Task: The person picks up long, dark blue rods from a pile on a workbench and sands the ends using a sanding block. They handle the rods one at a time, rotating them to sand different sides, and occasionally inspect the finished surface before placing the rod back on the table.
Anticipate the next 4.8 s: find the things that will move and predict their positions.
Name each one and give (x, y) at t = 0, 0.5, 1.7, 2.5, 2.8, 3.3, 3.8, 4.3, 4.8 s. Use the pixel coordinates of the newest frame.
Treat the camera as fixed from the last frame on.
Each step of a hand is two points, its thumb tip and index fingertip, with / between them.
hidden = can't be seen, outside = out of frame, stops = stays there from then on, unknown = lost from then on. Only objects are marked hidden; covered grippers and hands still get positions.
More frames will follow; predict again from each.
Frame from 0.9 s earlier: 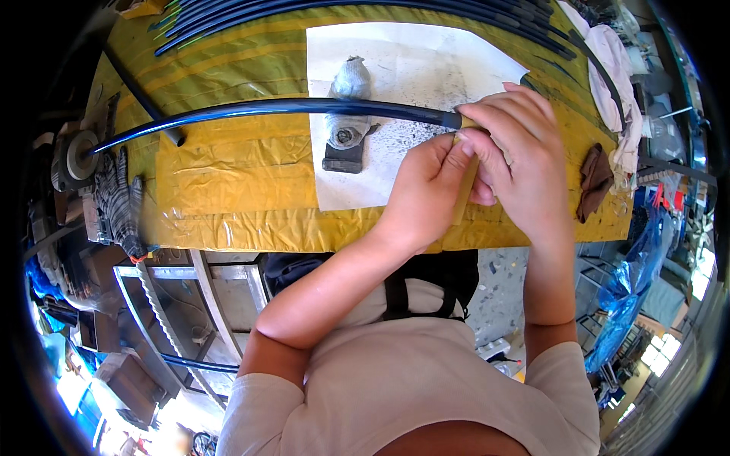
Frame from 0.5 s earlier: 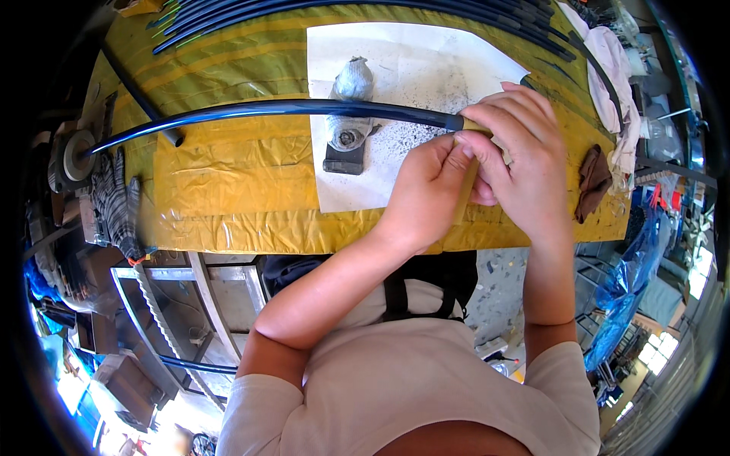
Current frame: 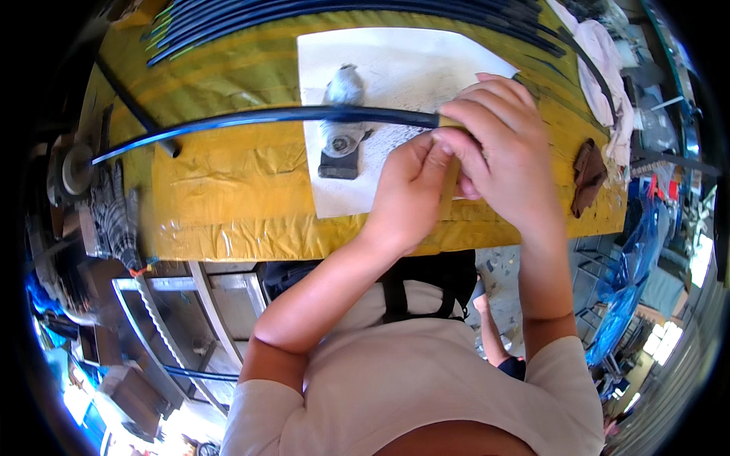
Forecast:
long dark blue rod: (268, 114) (256, 121) (407, 121) (306, 132) stops
tan sandpaper strip: (452, 165) (399, 191) (455, 215) (458, 212) (471, 221) (500, 181) (527, 162) (549, 146) (549, 146)
brown cloth: (586, 177) (586, 177) (586, 177) (586, 177) (586, 177) (586, 177) (588, 165) (574, 207) (636, 226)
left hand: (444, 141)/(464, 155) (400, 138)/(411, 129) (478, 162)/(485, 149) (485, 168)/(500, 166) unknown
right hand: (444, 137)/(457, 117) (421, 143)/(432, 131) (495, 161)/(530, 128) (503, 163)/(522, 148) (504, 161)/(520, 157) (558, 163)/(573, 143) (587, 185)/(610, 182) (624, 216)/(625, 208) (666, 288)/(663, 256)

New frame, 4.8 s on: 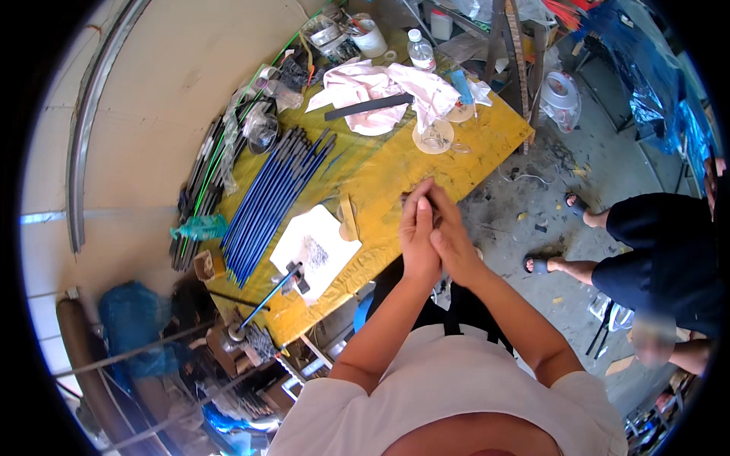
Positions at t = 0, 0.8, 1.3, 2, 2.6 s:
brown cloth: (408, 202) (373, 182) stops
left hand: (423, 202)/(427, 184) (467, 210)/(464, 174) (320, 213)/(316, 196) (388, 230)/(391, 215) (455, 241)/(465, 233)
right hand: (432, 232)/(420, 207) (581, 267)/(543, 253) (486, 346)/(490, 329) (507, 324)/(506, 318) (541, 358)/(550, 360)

